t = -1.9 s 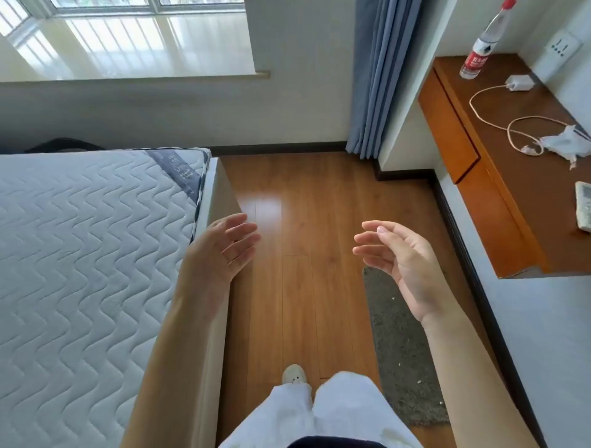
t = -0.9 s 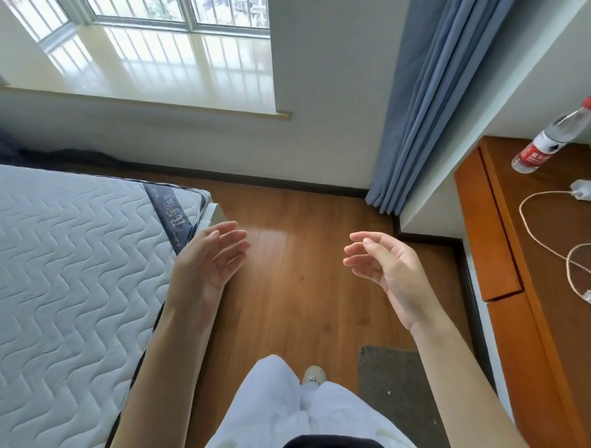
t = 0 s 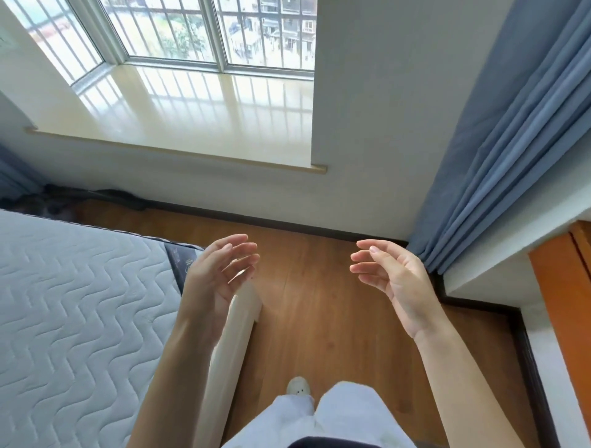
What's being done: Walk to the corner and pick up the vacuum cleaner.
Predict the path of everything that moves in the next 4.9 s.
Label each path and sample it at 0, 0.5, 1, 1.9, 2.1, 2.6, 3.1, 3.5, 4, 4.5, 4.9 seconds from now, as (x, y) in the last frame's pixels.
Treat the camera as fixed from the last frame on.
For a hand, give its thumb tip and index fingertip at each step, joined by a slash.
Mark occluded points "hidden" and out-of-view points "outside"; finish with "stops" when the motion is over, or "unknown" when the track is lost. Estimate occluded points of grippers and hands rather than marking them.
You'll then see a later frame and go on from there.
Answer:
left hand: (232, 244)/(248, 236) (236, 198)/(251, 189) (241, 149)/(252, 139) (137, 111)/(145, 103) (123, 116)/(131, 109) (83, 107)/(87, 98) (48, 92)/(53, 85) outside/(7, 90) outside outside outside
right hand: (372, 247)/(355, 245) (344, 186)/(331, 185) (330, 121)/(321, 123) (207, 82)/(201, 87) (188, 81)/(182, 84) (141, 71)/(134, 75) (103, 61)/(97, 63) (56, 65)/(51, 69) (12, 71)/(8, 76) outside outside

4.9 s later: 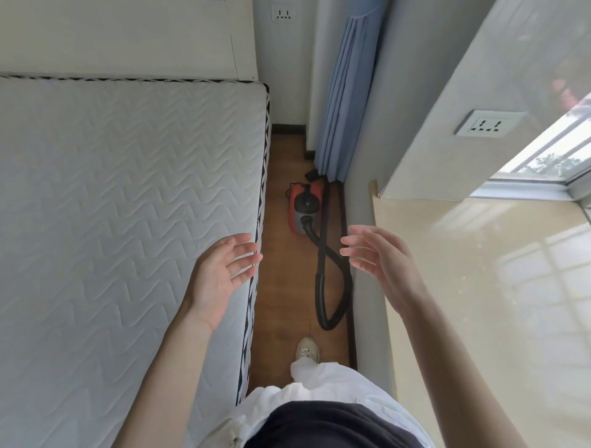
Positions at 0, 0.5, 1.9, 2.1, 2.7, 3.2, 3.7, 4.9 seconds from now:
left hand: (235, 239)/(253, 237) (248, 213)/(265, 210) (236, 125)/(248, 123) (239, 113)/(250, 110) (260, 90)/(270, 88) (275, 104)/(284, 101) (286, 130)/(292, 126) (302, 186)/(307, 187)
right hand: (361, 230)/(347, 229) (358, 198)/(343, 196) (312, 126)/(300, 123) (315, 113)/(303, 111) (330, 90)/(320, 87) (332, 99)/(324, 95) (329, 129)/(323, 125) (322, 198)/(325, 199)

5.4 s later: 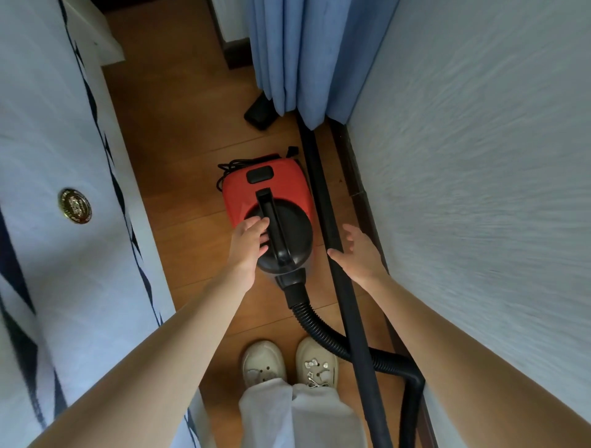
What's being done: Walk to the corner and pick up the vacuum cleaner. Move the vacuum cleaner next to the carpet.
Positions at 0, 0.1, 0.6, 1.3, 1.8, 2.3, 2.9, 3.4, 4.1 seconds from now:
red and black canister vacuum cleaner with hose and wand: (272, 220) (272, 220) (271, 219) (271, 218) (268, 231) (253, 268) (252, 310) (239, 375) outside
left hand: (268, 221)/(265, 219) (271, 220)/(273, 217) (289, 213)/(290, 213) (286, 203)/(284, 217) (282, 224)/(279, 231) (265, 261)/(263, 272) (265, 315)/(258, 333) (253, 427)/outside unknown
right hand: (326, 249)/(341, 224) (321, 250)/(340, 222) (319, 250)/(337, 227) (317, 250)/(322, 253) (316, 261)/(321, 262) (316, 300)/(321, 301) (326, 361)/(328, 360) outside unknown

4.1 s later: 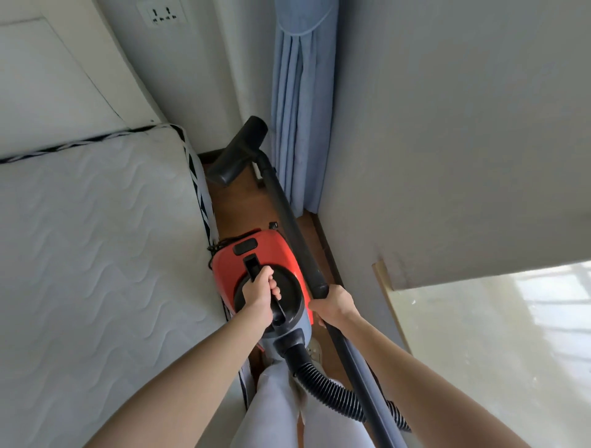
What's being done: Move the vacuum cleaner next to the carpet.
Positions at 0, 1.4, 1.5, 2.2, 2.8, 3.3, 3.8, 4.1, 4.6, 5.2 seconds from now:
red and black canister vacuum cleaner with hose and wand: (266, 289) (98, 413) (92, 430) outside outside outside hidden hidden hidden hidden
left hand: (274, 274)/(269, 280) (72, 371)/(66, 392) (59, 394)/(54, 418) outside outside unknown
right hand: (312, 305)/(316, 304) (169, 348)/(177, 336) (158, 353)/(166, 339) outside outside outside outside outside unknown

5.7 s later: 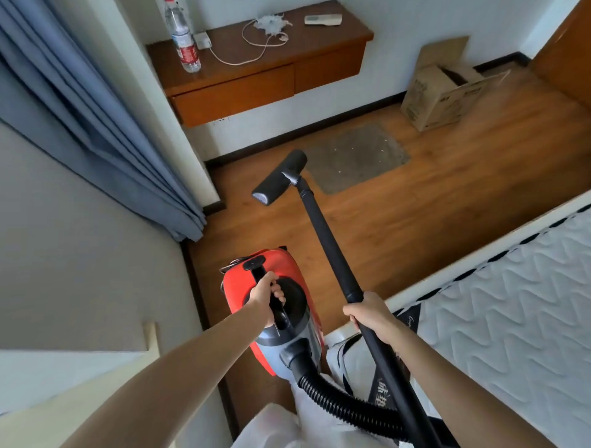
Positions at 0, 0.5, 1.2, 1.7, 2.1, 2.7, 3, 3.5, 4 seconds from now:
red and black canister vacuum cleaner with hose and wand: (274, 310) (273, 248) (247, 187) (264, 172) (287, 157) (297, 165) (298, 174) (296, 183) (298, 185)
left hand: (280, 279)/(273, 284) (277, 223)/(271, 223) (259, 166)/(254, 166) (272, 154)/(269, 152) (288, 142)/(284, 139) (300, 150)/(299, 149) (302, 162)/(302, 161) (302, 176)/(301, 174) (303, 178)/(302, 177)
right hand: (349, 315)/(350, 312) (334, 257)/(335, 253) (296, 196)/(303, 194) (310, 168)/(318, 169) (327, 155)/(329, 154) (326, 167)/(330, 166) (321, 179)/(324, 176) (317, 188)/(318, 184) (317, 190)/(319, 187)

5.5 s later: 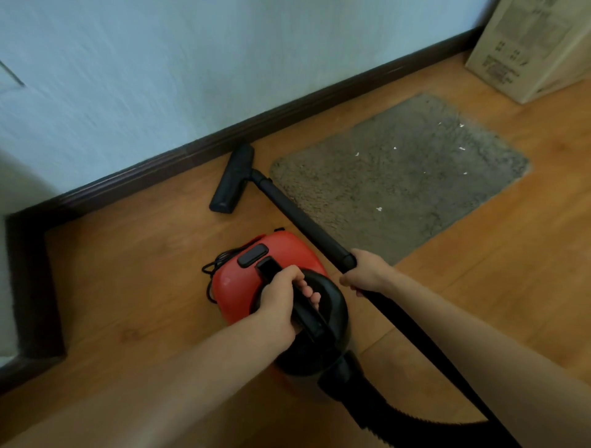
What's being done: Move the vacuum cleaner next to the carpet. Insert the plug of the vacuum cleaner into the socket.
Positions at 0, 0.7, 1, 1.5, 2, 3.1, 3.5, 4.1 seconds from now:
red and black canister vacuum cleaner with hose and wand: (282, 305) (282, 308) (282, 307) (285, 310) (294, 300) stops
left hand: (308, 277)/(305, 284) (308, 272)/(310, 286) (306, 270)/(309, 287) (293, 278)/(303, 284) (199, 258)/(206, 259) (238, 247)/(241, 244) (238, 243)/(241, 242) (235, 241)/(237, 244)
right hand: (341, 280)/(342, 268) (341, 292)/(342, 272) (344, 297)/(345, 272) (352, 289)/(359, 262) (287, 228)/(285, 219) (267, 218)/(263, 218) (276, 221)/(270, 226) (279, 228)/(272, 238)

